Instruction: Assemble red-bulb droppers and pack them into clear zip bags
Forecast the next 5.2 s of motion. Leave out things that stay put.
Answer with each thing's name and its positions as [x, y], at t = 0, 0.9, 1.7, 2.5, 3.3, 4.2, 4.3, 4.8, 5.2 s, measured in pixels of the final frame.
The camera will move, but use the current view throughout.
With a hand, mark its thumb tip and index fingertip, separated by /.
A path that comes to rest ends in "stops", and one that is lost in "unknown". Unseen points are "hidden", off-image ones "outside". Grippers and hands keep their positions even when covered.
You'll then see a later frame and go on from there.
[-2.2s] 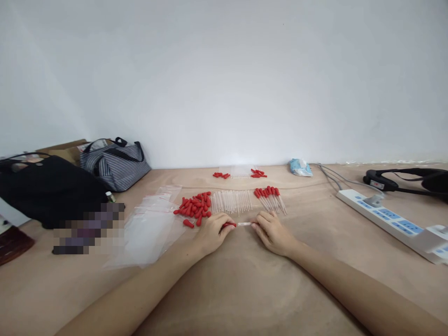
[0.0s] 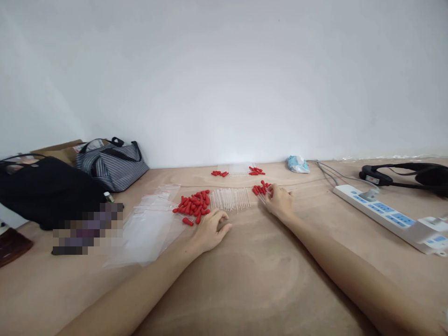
red rubber bulb: hidden [205, 211] [228, 217] [229, 222] [232, 233] [261, 185] [260, 185] hidden hidden
clear glass dropper tube: hidden hidden [256, 211] [242, 223] [242, 233] [266, 194] [265, 194] hidden hidden
left hand: [229, 225]/[229, 222] [217, 211]/[210, 211] [224, 214]/[226, 214] [232, 225]/[235, 227] [236, 235]/[239, 239] [231, 229]/[232, 229] [230, 229]/[232, 228] [231, 229]/[233, 228] [220, 212]/[218, 214]
right hand: [269, 194]/[268, 192] [250, 196]/[252, 198] [261, 213]/[257, 213] [251, 226]/[245, 226] [249, 233]/[243, 235] [266, 194]/[265, 192] [265, 194]/[264, 193] [255, 194]/[257, 197] [256, 193]/[255, 197]

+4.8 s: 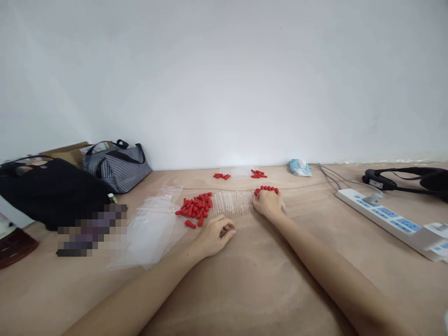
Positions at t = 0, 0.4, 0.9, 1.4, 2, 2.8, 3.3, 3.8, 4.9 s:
red rubber bulb: hidden hidden [208, 196] [227, 222] [228, 221] [231, 232] [231, 232] [275, 188] hidden
clear glass dropper tube: hidden hidden [260, 203] [242, 220] [240, 222] [241, 231] [240, 232] [281, 197] hidden
left hand: [233, 232]/[235, 231] [222, 215]/[220, 216] [212, 199]/[207, 202] [231, 226]/[232, 224] [231, 224]/[234, 226] [234, 234]/[235, 238] [235, 236]/[236, 239] [230, 230]/[232, 227] [214, 216]/[211, 218]
right hand: [257, 197]/[259, 200] [258, 196]/[257, 200] [263, 206]/[263, 209] [255, 225]/[246, 223] [250, 226]/[245, 227] [248, 232]/[247, 238] [245, 233]/[245, 234] [280, 196]/[281, 195] [251, 198]/[254, 201]

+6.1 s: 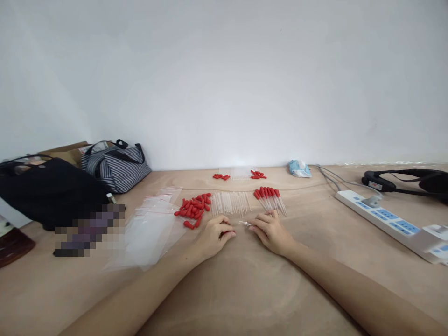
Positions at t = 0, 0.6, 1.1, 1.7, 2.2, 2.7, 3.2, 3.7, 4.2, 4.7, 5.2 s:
red rubber bulb: hidden [233, 227] [232, 235] [230, 233] [264, 193] [277, 192] hidden hidden hidden hidden hidden
clear glass dropper tube: [246, 223] [243, 228] [242, 235] [241, 233] [272, 203] [282, 200] hidden hidden hidden hidden hidden
red rubber bulb: [197, 223] [197, 223] [197, 223] [197, 223] [197, 223] [197, 223] [197, 223] [213, 223] [228, 223] [232, 226] [231, 235]
clear glass dropper tube: hidden hidden hidden hidden hidden hidden hidden hidden [248, 200] [242, 227] [241, 234]
left hand: [233, 234]/[236, 234] [233, 228]/[238, 229] [235, 236]/[237, 242] [236, 234]/[238, 240] [233, 237]/[235, 219] [236, 239]/[239, 236] [236, 239]/[239, 237] [203, 220]/[197, 218] [225, 224]/[227, 224] [231, 229]/[236, 231] [234, 235]/[235, 239]
right hand: [252, 227]/[247, 226] [249, 231]/[244, 232] [250, 235]/[245, 240] [244, 234]/[240, 235] [272, 202]/[269, 198] [281, 200]/[280, 198] [260, 203]/[259, 203] [249, 201]/[250, 197] [256, 205]/[250, 205] [251, 229]/[248, 231] [250, 233]/[247, 237]

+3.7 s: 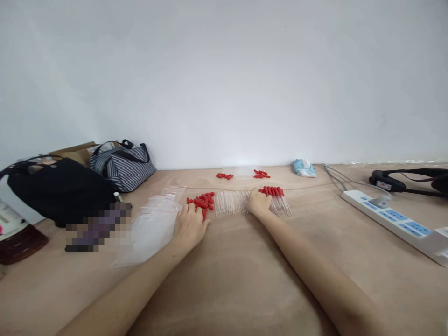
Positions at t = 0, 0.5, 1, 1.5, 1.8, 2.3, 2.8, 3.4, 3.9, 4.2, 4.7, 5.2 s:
red rubber bulb: [216, 222] [232, 221] [235, 225] [234, 233] [235, 235] [236, 237] [267, 193] [271, 189] hidden hidden hidden hidden
clear glass dropper tube: hidden [251, 199] [246, 225] [245, 232] [245, 234] [245, 236] [275, 201] [275, 198] hidden hidden hidden hidden
clear glass dropper tube: hidden hidden hidden hidden hidden hidden hidden hidden hidden hidden [253, 224] [243, 226]
left hand: [207, 219]/[200, 217] [228, 222]/[230, 223] [235, 228]/[240, 230] [237, 234]/[238, 238] [238, 236]/[238, 241] [239, 239]/[238, 243] [234, 232]/[236, 217] [235, 234]/[240, 228] [217, 217]/[216, 214] [207, 213]/[203, 212] [233, 226]/[240, 223] [234, 227]/[238, 229]
right hand: [253, 200]/[253, 196] [259, 204]/[253, 204] [255, 228]/[251, 230] [253, 232]/[250, 236] [253, 233]/[249, 237] [249, 235]/[246, 238] [274, 202]/[270, 202] [275, 197]/[273, 198] [252, 200]/[254, 197] [253, 201]/[253, 197] [261, 227]/[255, 227] [252, 230]/[245, 230]

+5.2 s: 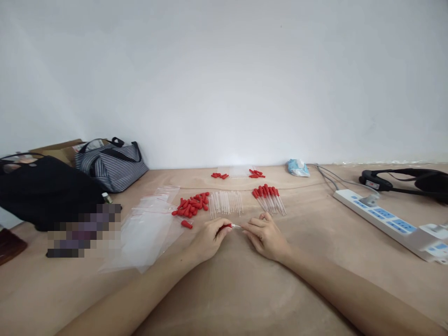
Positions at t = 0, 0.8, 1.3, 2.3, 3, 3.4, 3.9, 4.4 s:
red rubber bulb: [227, 226] [230, 236] [228, 232] [270, 189] hidden hidden hidden hidden
clear glass dropper tube: [237, 227] [239, 235] [240, 231] [275, 197] hidden hidden hidden hidden
left hand: [229, 228]/[233, 230] [234, 237]/[235, 243] [231, 236]/[232, 237] [228, 233]/[231, 229] [227, 233]/[231, 229] [227, 233]/[231, 230] [228, 233]/[231, 230] [189, 228]/[191, 228]
right hand: [246, 231]/[240, 231] [244, 234]/[244, 241] [245, 233]/[240, 234] [275, 199]/[271, 192] [273, 200]/[269, 196] [267, 199]/[269, 200] [260, 199]/[262, 200] [245, 200]/[246, 201]

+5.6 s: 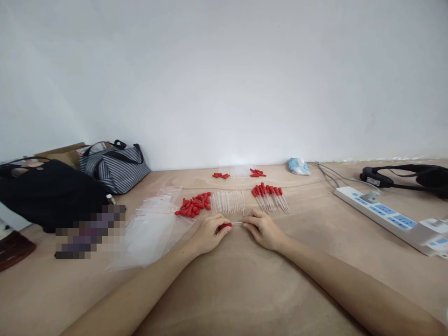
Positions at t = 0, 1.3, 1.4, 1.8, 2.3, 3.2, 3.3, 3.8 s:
red rubber bulb: [225, 226] [227, 229] [229, 228] [261, 190] [268, 190] hidden hidden hidden
clear glass dropper tube: [239, 223] [238, 229] [238, 228] [268, 200] [274, 198] hidden hidden hidden
red rubber bulb: hidden hidden hidden hidden hidden [197, 207] [197, 207] [227, 226]
left hand: [230, 227]/[233, 229] [231, 231]/[233, 234] [231, 231]/[232, 235] [225, 228]/[227, 214] [227, 230]/[230, 226] [200, 206]/[201, 205] [201, 204]/[202, 204] [222, 230]/[230, 229]
right hand: [246, 225]/[240, 225] [241, 229]/[238, 231] [242, 231]/[238, 230] [268, 200]/[266, 196] [274, 198]/[274, 198] [243, 199]/[245, 197] [243, 198]/[244, 199] [252, 199]/[247, 198]

